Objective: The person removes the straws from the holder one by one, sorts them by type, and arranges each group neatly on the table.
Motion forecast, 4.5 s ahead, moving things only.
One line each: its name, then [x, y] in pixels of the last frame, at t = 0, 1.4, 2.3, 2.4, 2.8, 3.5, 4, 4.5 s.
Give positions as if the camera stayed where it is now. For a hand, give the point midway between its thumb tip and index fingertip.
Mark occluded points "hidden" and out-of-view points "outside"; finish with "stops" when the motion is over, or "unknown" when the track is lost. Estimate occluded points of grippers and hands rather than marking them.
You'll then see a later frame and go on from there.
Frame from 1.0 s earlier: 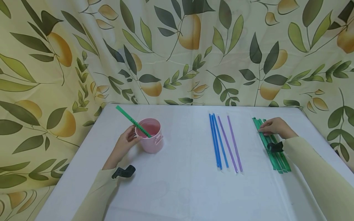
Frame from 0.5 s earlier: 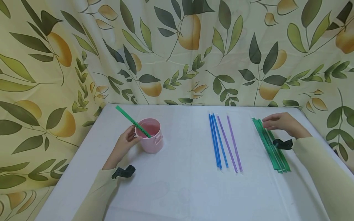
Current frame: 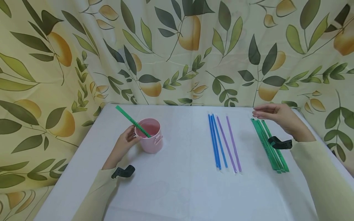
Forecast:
right hand: [261, 112] [195, 100] [160, 106] [156, 106] [145, 109] [135, 116] [135, 120] [137, 119]

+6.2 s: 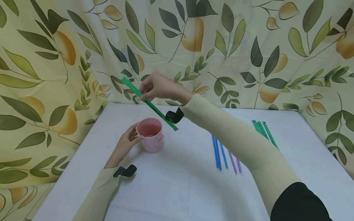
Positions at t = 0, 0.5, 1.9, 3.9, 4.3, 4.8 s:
green wrapped straw: [150, 104] [176, 121] [242, 135] [276, 145] stops
right hand: [147, 99] [171, 115] [239, 121] [274, 131] stops

